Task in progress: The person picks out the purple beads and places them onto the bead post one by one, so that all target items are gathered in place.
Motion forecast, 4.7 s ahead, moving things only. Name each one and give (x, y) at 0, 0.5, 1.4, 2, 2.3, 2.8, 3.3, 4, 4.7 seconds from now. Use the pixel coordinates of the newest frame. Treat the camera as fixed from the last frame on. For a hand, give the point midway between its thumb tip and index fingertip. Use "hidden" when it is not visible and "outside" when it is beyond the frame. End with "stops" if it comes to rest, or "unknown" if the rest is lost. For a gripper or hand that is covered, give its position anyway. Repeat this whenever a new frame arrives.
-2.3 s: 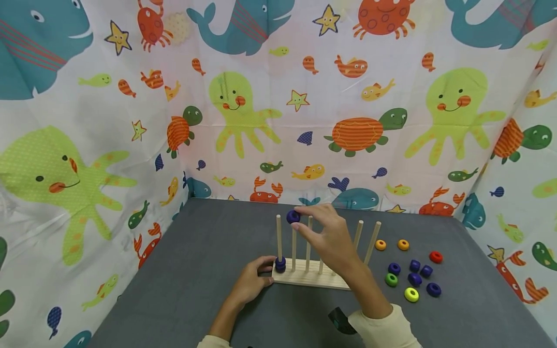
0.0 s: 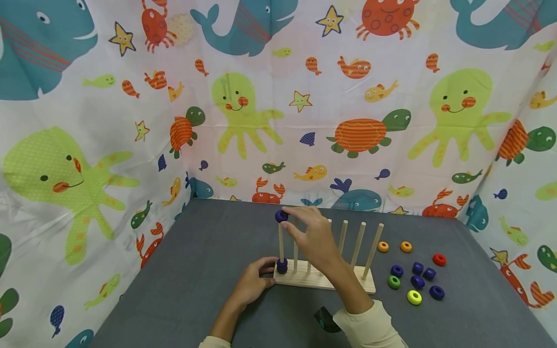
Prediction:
purple bead: (281, 216) (281, 216) (282, 258) stops
right hand: (284, 216) (283, 217) (295, 217) (322, 218) (334, 220) (355, 227) (375, 235) (406, 250) (426, 267)

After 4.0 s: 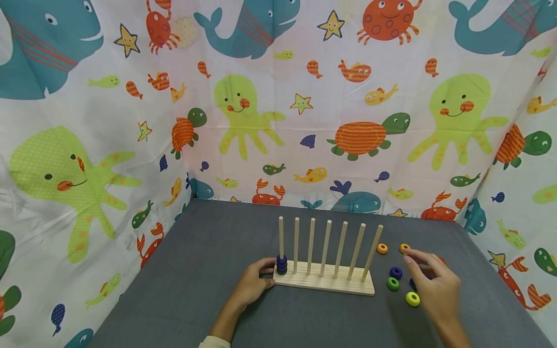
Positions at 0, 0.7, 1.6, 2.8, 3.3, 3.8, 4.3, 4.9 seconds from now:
purple bead: (435, 294) (435, 294) (435, 294) (432, 298) (428, 301) (428, 296) (425, 285) (418, 270)
right hand: (405, 251) (424, 268) (430, 286) (428, 296) (427, 301) (426, 297) (421, 283) (418, 263)

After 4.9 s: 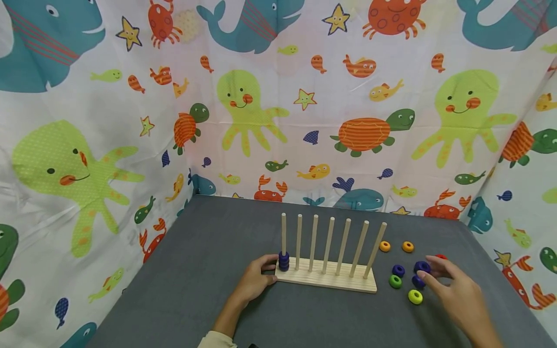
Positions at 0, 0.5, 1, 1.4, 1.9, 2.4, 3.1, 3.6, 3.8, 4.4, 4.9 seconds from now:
purple bead: (423, 269) (413, 255) (407, 246) (402, 241) (392, 235) (383, 234) (368, 229) (351, 225) (346, 224) (322, 222) (308, 219)
right hand: (421, 261) (410, 251) (405, 242) (400, 238) (391, 234) (382, 232) (368, 229) (352, 225) (347, 224) (327, 222) (311, 219)

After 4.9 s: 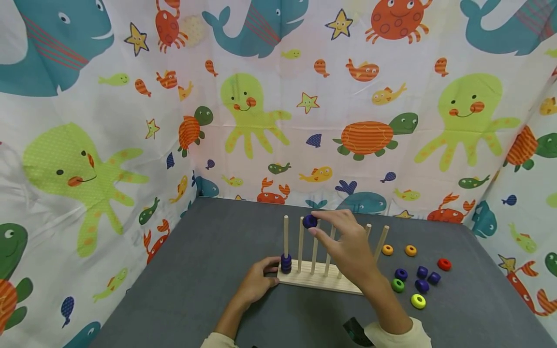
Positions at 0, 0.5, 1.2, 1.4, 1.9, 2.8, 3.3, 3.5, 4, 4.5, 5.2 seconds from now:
purple bead: (310, 221) (298, 220) (291, 219) (291, 220) (288, 216) (286, 253) stops
right hand: (313, 222) (302, 221) (294, 221) (293, 221) (290, 217) (314, 218) (355, 222) (369, 225) (395, 233) (411, 238) (425, 244)

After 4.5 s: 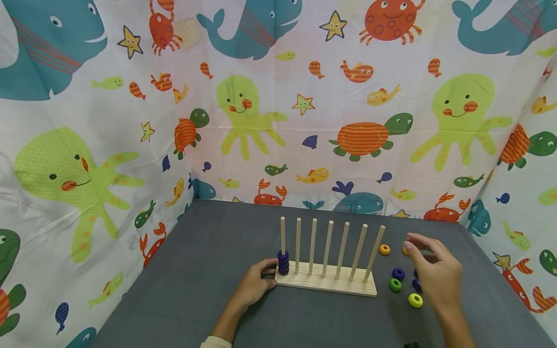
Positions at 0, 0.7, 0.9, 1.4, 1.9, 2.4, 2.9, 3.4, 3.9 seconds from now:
purple bead: (430, 277) (430, 277) (430, 277) (430, 277) (430, 277) (430, 278) (430, 280) (429, 271) (421, 260)
right hand: (407, 238) (421, 244) (425, 246) (432, 258) (432, 266) (427, 271) (428, 273) (427, 262) (420, 254)

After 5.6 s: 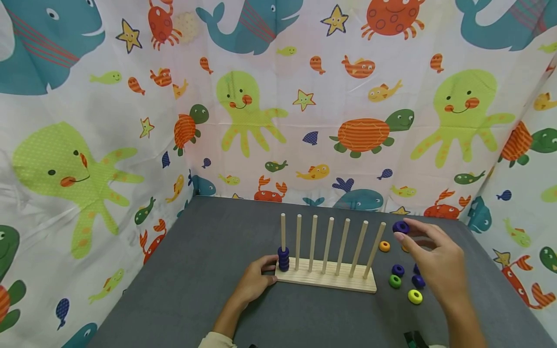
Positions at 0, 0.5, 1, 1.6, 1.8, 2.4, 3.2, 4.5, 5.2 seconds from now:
purple bead: (400, 228) (388, 224) (367, 223) (345, 221) (337, 221) (315, 221) (292, 218) (283, 217) (284, 246)
right hand: (400, 226) (387, 224) (367, 223) (346, 222) (339, 222) (318, 222) (295, 219) (287, 214) (311, 215)

